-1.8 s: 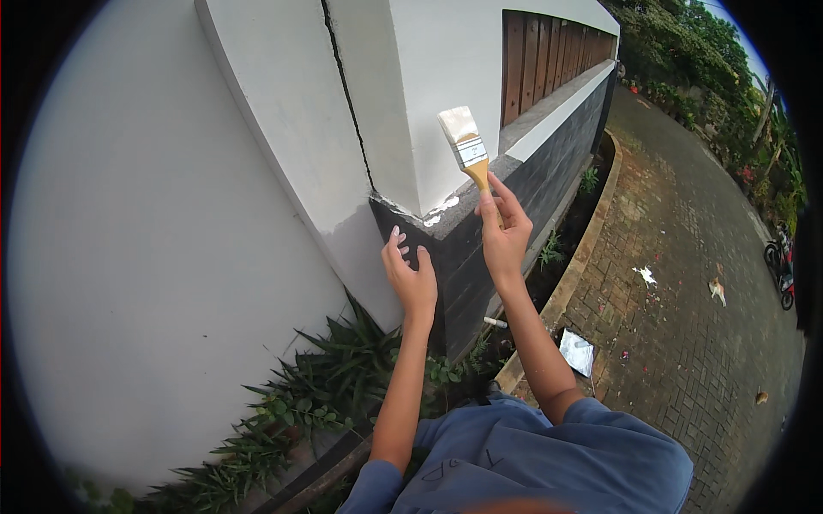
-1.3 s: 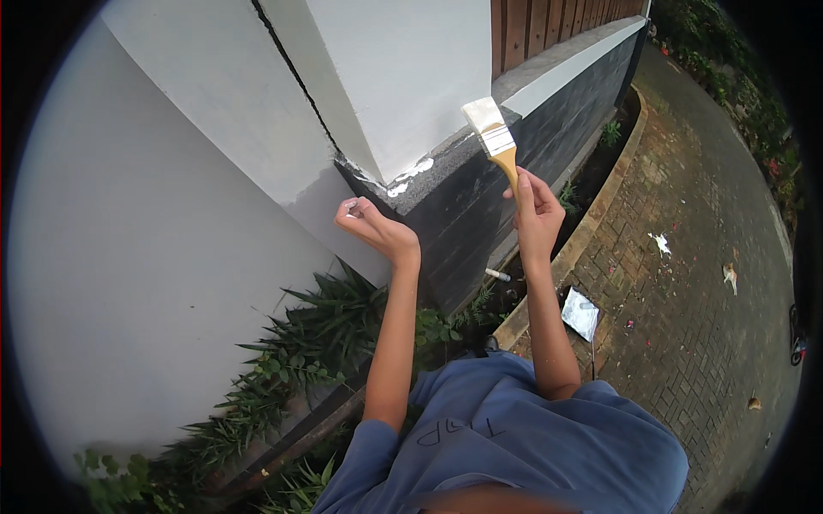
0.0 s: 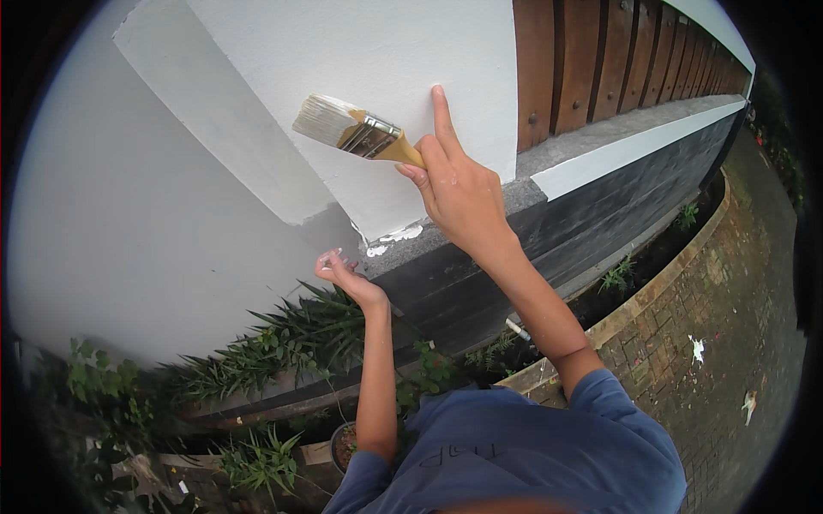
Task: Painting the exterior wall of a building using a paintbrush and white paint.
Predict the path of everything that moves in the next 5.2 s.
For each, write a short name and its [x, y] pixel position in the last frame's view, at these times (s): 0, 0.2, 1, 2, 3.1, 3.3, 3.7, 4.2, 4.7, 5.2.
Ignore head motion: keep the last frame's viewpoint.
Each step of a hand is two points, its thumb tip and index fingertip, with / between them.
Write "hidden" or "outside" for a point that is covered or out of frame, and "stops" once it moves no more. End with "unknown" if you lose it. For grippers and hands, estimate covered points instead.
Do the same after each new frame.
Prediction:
wooden-handled paintbrush: [377, 140] [374, 150] [521, 156] [519, 256] [530, 308] [528, 305] [524, 306] [537, 311] [561, 342] [606, 347]
left hand: [330, 258]/[331, 252] [331, 257]/[332, 252] [331, 259]/[334, 255] [363, 248]/[363, 246] [380, 248]/[366, 250] [376, 249]/[363, 250] [379, 252]/[368, 252] [375, 251]/[365, 249] [362, 246]/[361, 248] [351, 251]/[352, 252]
right hand: [402, 169]/[435, 165] [400, 179]/[432, 176] [525, 184]/[501, 215] [512, 282]/[488, 286] [522, 336]/[498, 333] [522, 334]/[497, 331] [519, 335]/[494, 331] [530, 338]/[506, 333] [548, 367]/[524, 359] [592, 365]/[570, 358]

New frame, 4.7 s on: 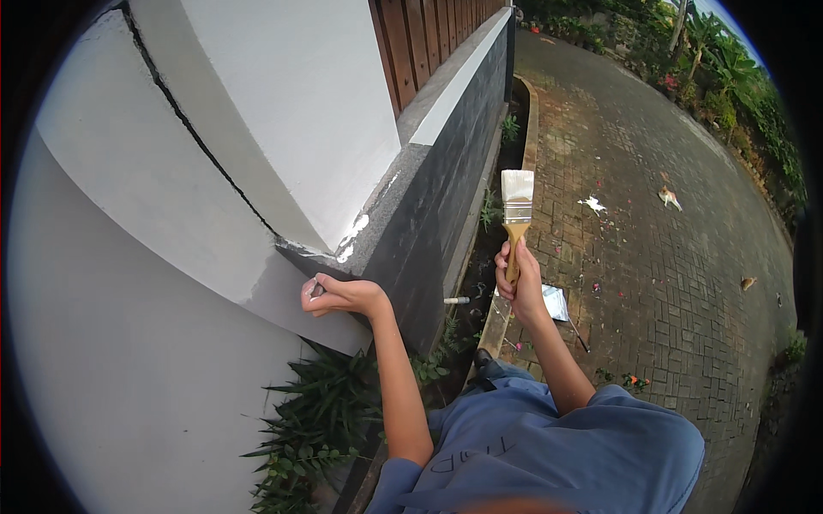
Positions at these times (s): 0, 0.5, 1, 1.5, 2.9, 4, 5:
wooden-handled paintbrush: [517, 218] [541, 207] [419, 211] [400, 238] [516, 211] [516, 236] [582, 266]
left hand: [320, 277]/[317, 283] [314, 288]/[312, 292] [317, 296]/[311, 301] [318, 294]/[313, 299] [290, 348]/[284, 345] [450, 284]/[432, 258] [577, 300]/[558, 275]
right hand: [524, 240]/[505, 253] [544, 225]/[527, 235] [439, 222]/[425, 242] [422, 248]/[412, 271] [530, 222]/[516, 230] [530, 230]/[518, 246] [591, 253]/[582, 275]

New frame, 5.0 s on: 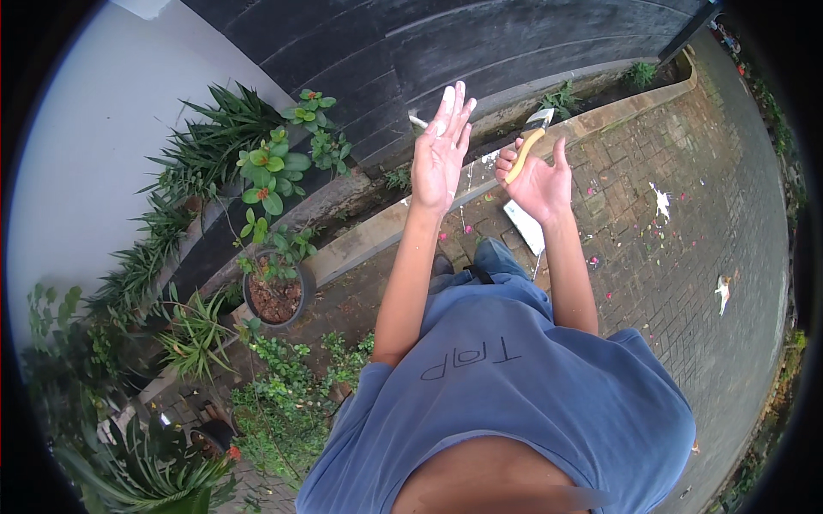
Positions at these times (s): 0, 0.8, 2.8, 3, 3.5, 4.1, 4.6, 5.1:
wooden-handled paintbrush: [532, 136] [589, 145] [555, 145] [555, 148] [557, 153] [559, 154] [591, 202] [588, 197]
left hand: [438, 131]/[450, 88] [549, 115]/[536, 67] [484, 116]/[482, 65] [487, 114]/[482, 72] [491, 131]/[454, 72] [496, 125]/[447, 79] [489, 165]/[490, 169] [542, 185]/[538, 203]
right hand: [564, 138]/[519, 142] [612, 153]/[580, 152] [581, 148]/[548, 154] [581, 152]/[547, 156] [581, 155]/[548, 159] [583, 158]/[547, 161] [597, 218]/[573, 213] [576, 223]/[575, 210]

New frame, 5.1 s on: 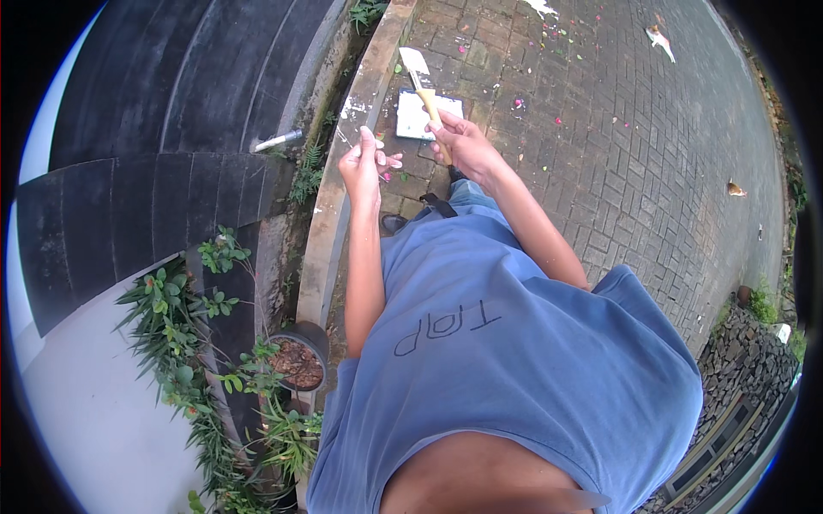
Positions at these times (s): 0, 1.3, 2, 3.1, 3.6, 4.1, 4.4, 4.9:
wooden-handled paintbrush: [424, 90] [477, 29] [474, 48] [480, 63] [475, 65] [389, 48] [359, 87] [252, 120]
left hand: [365, 132]/[382, 146] [459, 36]/[485, 41] [470, 74]/[455, 65] [464, 76]/[448, 81] [358, 122]/[363, 125] [393, 89]/[393, 92] [377, 120]/[376, 117] [324, 174]/[327, 163]
right hand: [434, 127]/[426, 112] [475, 40]/[455, 50] [488, 43]/[462, 57] [493, 59]/[472, 75] [491, 74]/[478, 84] [418, 67]/[399, 61] [391, 91]/[373, 97] [297, 106]/[271, 97]

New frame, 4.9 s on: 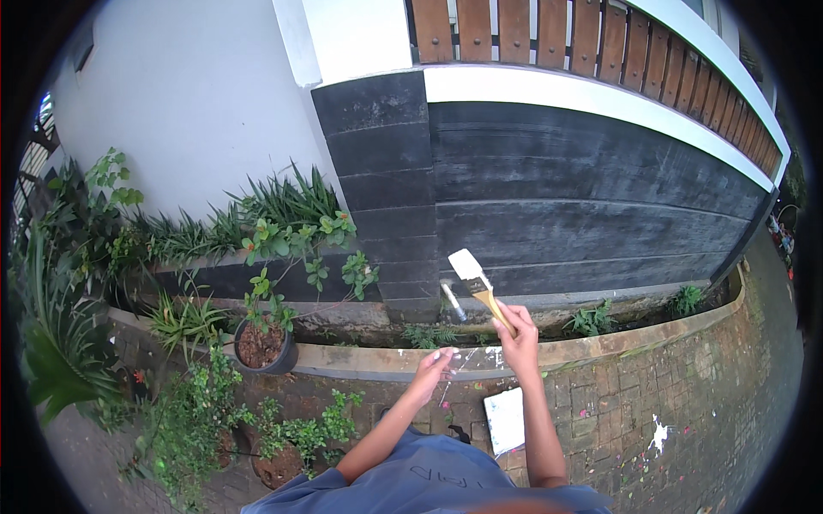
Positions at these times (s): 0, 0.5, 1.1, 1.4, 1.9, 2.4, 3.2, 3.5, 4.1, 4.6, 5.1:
wooden-handled paintbrush: [481, 290] [429, 75] [393, 40] [401, 44] [397, 48] [400, 50] [392, 47] [399, 51] [402, 56] [406, 63] [413, 53]
left hand: [449, 353]/[456, 352] [343, 270]/[355, 269] [311, 110]/[324, 118] stops
right hand: [497, 319]/[499, 299] [454, 76]/[459, 61] [405, 35]/[407, 29] [410, 41]/[409, 34] [407, 39]/[408, 33] [409, 43]/[409, 38] [400, 39]/[401, 34] [406, 43]/[405, 37] [411, 57]/[406, 49] [414, 69]/[407, 62] [426, 59]/[426, 49]

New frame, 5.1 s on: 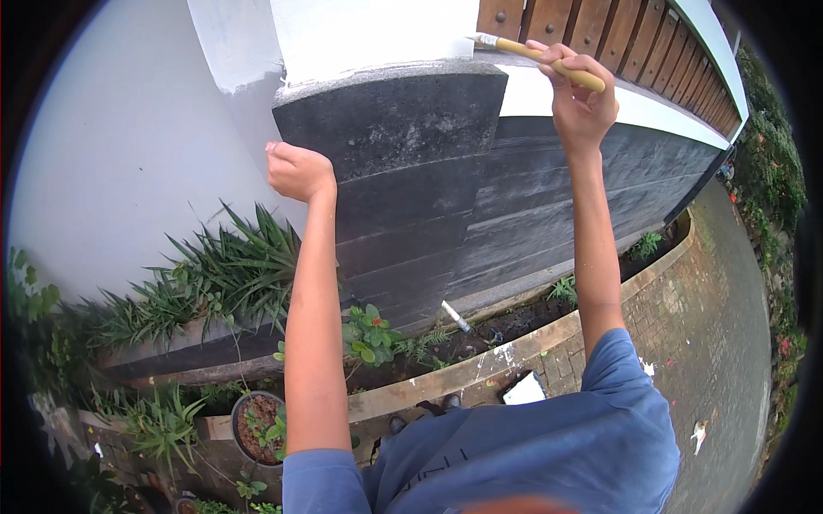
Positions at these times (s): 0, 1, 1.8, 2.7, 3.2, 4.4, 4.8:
wooden-handled paintbrush: [521, 50] [475, 56] [413, 52] [424, 46] [562, 75] [535, 138] [533, 142]
right hand: [546, 70]/[559, 56] [496, 63]/[495, 46] [427, 55]/[421, 33] [444, 46]/[437, 25] [613, 108]/[611, 101] [591, 149]/[586, 143] [603, 159]/[593, 150]

